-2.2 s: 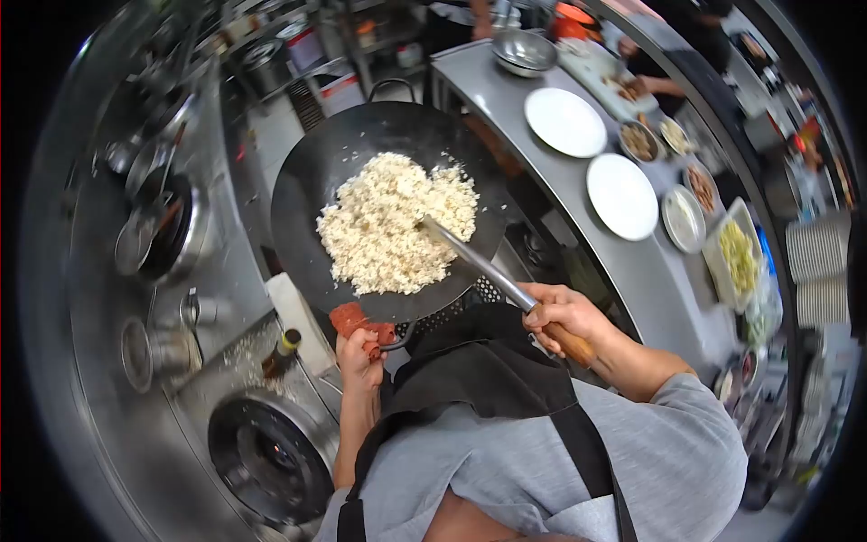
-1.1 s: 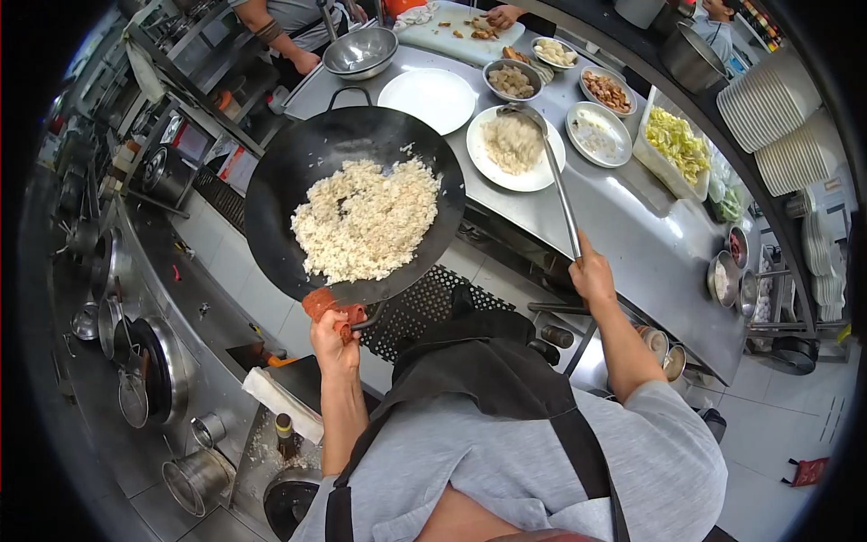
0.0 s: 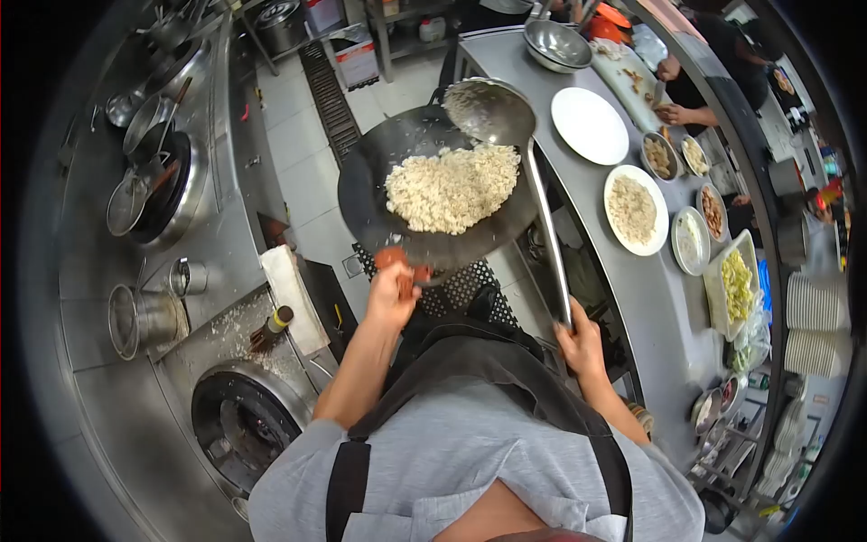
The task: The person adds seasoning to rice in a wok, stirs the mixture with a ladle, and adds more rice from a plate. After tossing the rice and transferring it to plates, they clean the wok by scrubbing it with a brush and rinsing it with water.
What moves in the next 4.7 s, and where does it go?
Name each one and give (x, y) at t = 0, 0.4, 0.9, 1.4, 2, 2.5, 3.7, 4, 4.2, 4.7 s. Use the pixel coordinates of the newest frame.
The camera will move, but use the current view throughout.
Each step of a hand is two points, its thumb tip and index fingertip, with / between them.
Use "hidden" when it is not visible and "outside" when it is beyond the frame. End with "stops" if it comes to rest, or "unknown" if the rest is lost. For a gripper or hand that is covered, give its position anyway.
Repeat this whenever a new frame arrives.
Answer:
black wok: (438, 190) (410, 179) (382, 115) (396, 196) (508, 122) (480, 138) (411, 141) (400, 126) (407, 163) (475, 154)
long metal ladle with wooden handle: (540, 206) (542, 174) (535, 109) (455, 271) (638, 169) (636, 164) (560, 158) (494, 150) (473, 196) (601, 183)
red-orange cloth: (400, 267) (377, 283) (363, 231) (366, 268) (463, 195) (437, 216) (384, 218) (390, 250) (370, 231) (418, 234)
left hand: (408, 267)/(408, 254) (389, 275)/(394, 260) (375, 236)/(367, 218) (375, 269)/(376, 259) (475, 202)/(470, 188) (447, 221)/(442, 212) (395, 226)/(395, 215) (401, 253)/(385, 229) (383, 235)/(382, 224) (426, 241)/(425, 233)
right hand: (556, 326)/(563, 298) (568, 305)/(576, 268) (562, 238)/(573, 195) (496, 318)/(485, 306) (658, 232)/(652, 211) (637, 241)/(647, 212) (582, 266)/(589, 227) (527, 243)/(528, 207) (502, 258)/(498, 233) (624, 255)/(616, 235)

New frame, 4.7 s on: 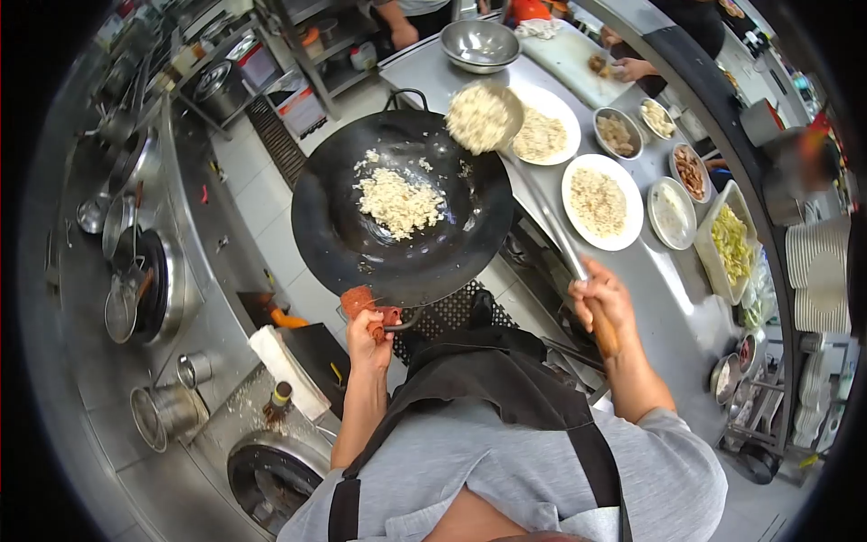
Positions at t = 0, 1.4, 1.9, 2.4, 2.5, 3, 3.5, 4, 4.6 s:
black wok: (402, 209) (505, 211) (566, 164) (561, 143) (561, 141) (571, 160) (574, 145) (581, 146) (572, 151)
long metal ladle with wooden handle: (542, 205) (599, 180) (639, 231) (660, 245) (658, 242) (632, 186) (654, 246) (643, 195) (665, 210)
red-orange cloth: (367, 308) (443, 311) (517, 241) (523, 217) (521, 220) (516, 245) (526, 211) (524, 221) (517, 228)
left hand: (375, 313)/(374, 303) (455, 323)/(445, 300) (531, 250)/(521, 231) (538, 222)/(528, 212) (536, 226)/(525, 213) (533, 255)/(516, 233) (542, 225)/(526, 205) (539, 232)/(523, 211) (535, 239)/(519, 219)
right hand: (579, 284)/(572, 254) (640, 282)/(646, 252) (676, 302)/(677, 278) (684, 316)/(688, 294) (683, 317)/(686, 294) (657, 276)/(663, 250) (687, 319)/(689, 297) (672, 278)/(677, 257) (687, 299)/(693, 278)

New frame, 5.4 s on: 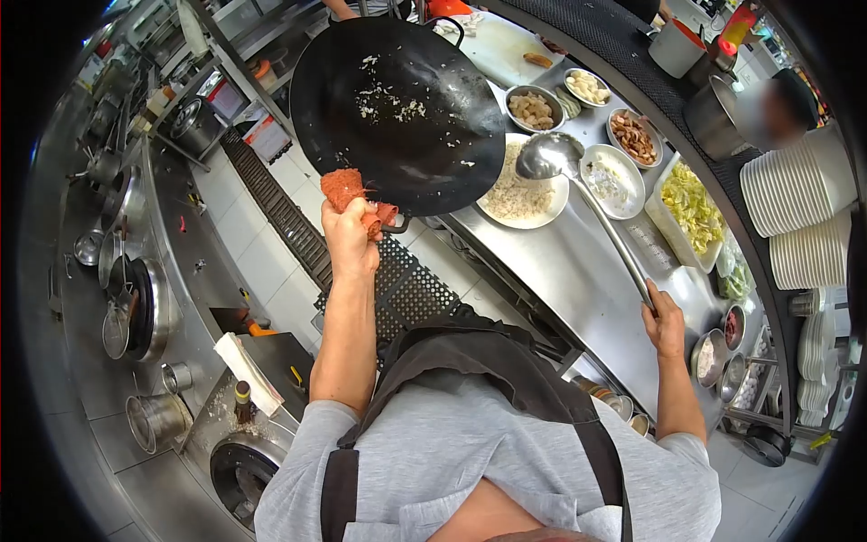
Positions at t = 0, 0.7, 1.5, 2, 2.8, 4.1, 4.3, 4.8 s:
black wok: (398, 117) (387, 115) (414, 126) (386, 112) (298, 173) (255, 392) stops
long metal ladle with wooden handle: (601, 218) (608, 220) (607, 218) (614, 230) (435, 73) (206, 463) (233, 492) (220, 502)
red-orange cloth: (354, 195) (341, 194) (356, 201) (324, 188) (301, 245) (332, 374) (379, 392) (410, 398)
left hand: (368, 204)/(358, 189) (357, 200)/(345, 186) (370, 208)/(363, 197) (346, 191)/(345, 175) (304, 230)/(294, 232) (319, 386)/(320, 378) (369, 393)/(373, 404) (409, 388)/(415, 415)
right hand: (646, 306)/(648, 280) (639, 317)/(643, 292) (617, 319)/(627, 294) (631, 313)/(637, 287) (518, 132)/(499, 123) (194, 421)/(193, 431) (222, 456)/(221, 455) (226, 462)/(216, 470)

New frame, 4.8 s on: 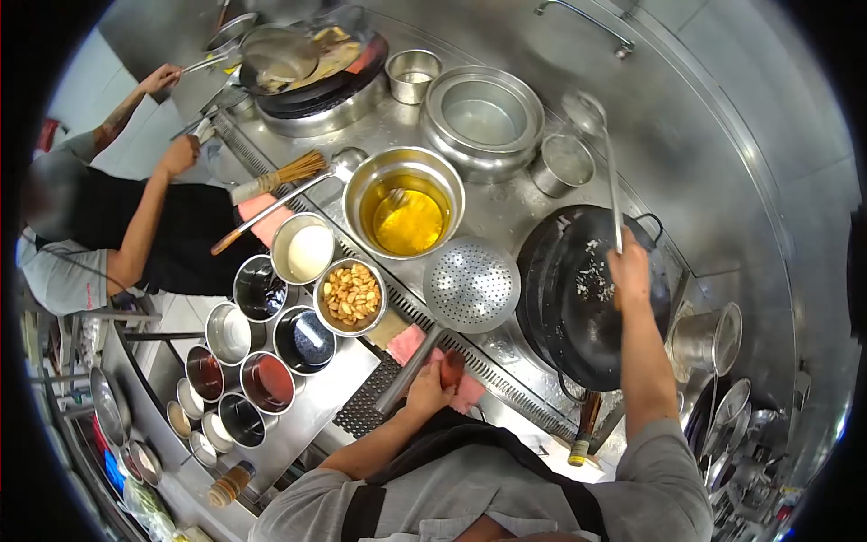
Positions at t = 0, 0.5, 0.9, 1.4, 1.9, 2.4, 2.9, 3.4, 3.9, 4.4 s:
long metal ladle with wooden handle: (612, 187) (532, 172) (623, 238) (692, 370) (669, 364) (575, 277) (479, 165) (604, 264) (607, 397) (569, 369)
left hand: (456, 386)/(443, 359) (447, 403)/(427, 369) (402, 438)/(395, 424) (397, 464)/(391, 460) (478, 452)/(471, 438) (539, 364)/(538, 342) (460, 201)/(453, 192) (579, 283)/(577, 281) (570, 453)/(569, 421) (522, 452)/(530, 423)
right hand: (614, 246)/(622, 227) (540, 203)/(538, 205) (634, 274)/(626, 269) (680, 406)/(685, 387) (644, 424)/(660, 401) (596, 384)/(605, 359) (588, 452)/(597, 439) (611, 476)/(616, 466) (567, 504)/(563, 508) (519, 448)/(527, 443)

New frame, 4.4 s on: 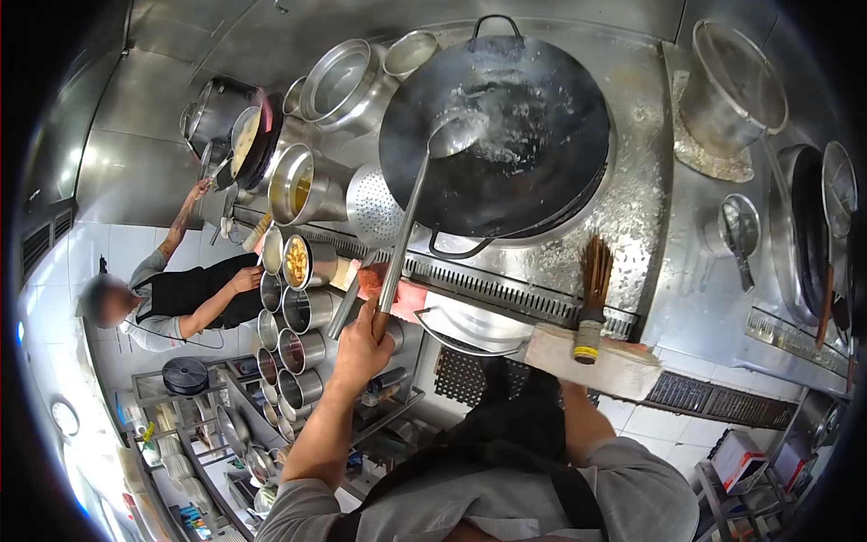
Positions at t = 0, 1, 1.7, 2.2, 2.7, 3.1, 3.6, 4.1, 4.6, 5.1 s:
long metal ladle with wooden handle: (408, 224) (391, 204) (354, 217) (338, 188) (324, 181) (349, 186) (376, 214) (399, 207) (386, 209) (374, 214)
bamboo wok brush with yellow end: (593, 299) (592, 300) (528, 146) (510, 98) (519, 158) (531, 120) (531, 112) (535, 115) (505, 139) (533, 110)
left hand: (386, 336)/(376, 298) (389, 287)/(379, 283) (309, 248)/(312, 238) (295, 226)/(306, 213) (283, 200)/(291, 199) (293, 210)/(303, 209) (313, 272)/(326, 265) (354, 288)/(346, 287) (347, 282)/(348, 295) (334, 273)/(344, 290)
right hand: (557, 358)/(566, 349) (576, 359)/(595, 343) (559, 201)/(568, 183) (503, 110)/(506, 104) (516, 149)/(513, 139) (531, 135)/(531, 121) (542, 131)/(541, 106) (540, 154)/(541, 120) (529, 160)/(530, 120) (531, 146)/(538, 112)

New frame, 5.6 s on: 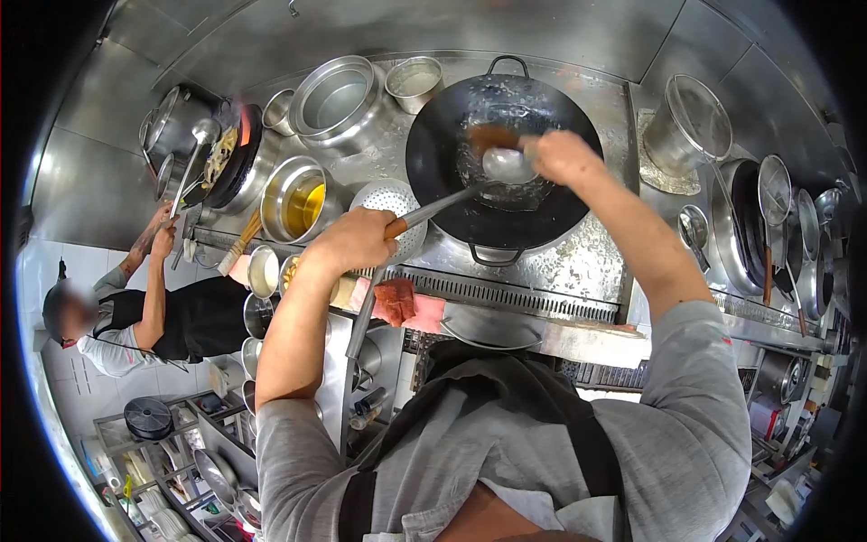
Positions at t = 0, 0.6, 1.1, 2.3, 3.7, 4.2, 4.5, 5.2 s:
long metal ladle with wooden handle: (443, 203) (432, 214) (444, 224) (600, 223) (608, 272) stops
red-orange cloth: (394, 301) (394, 301) (394, 301) (394, 301) (402, 295) (381, 304) (399, 320) (406, 309)
bamboo wok brush with yellow end: (512, 142) (552, 129) (556, 159) (668, 324) (541, 108) (536, 114) (481, 200) (572, 207)
left hand: (391, 245)/(395, 228) (390, 299)/(388, 292) (388, 301)/(383, 277) (579, 270)/(578, 237) (409, 309)/(391, 295) (386, 312)/(389, 297) (400, 328)/(414, 315) (415, 304)/(418, 299)
right hand: (548, 148)/(540, 144) (576, 168)/(572, 146) (571, 175)/(564, 154) (674, 359)/(680, 345) (555, 134)/(558, 119) (551, 136)/(551, 119) (514, 204)/(506, 180) (601, 217)/(596, 194)

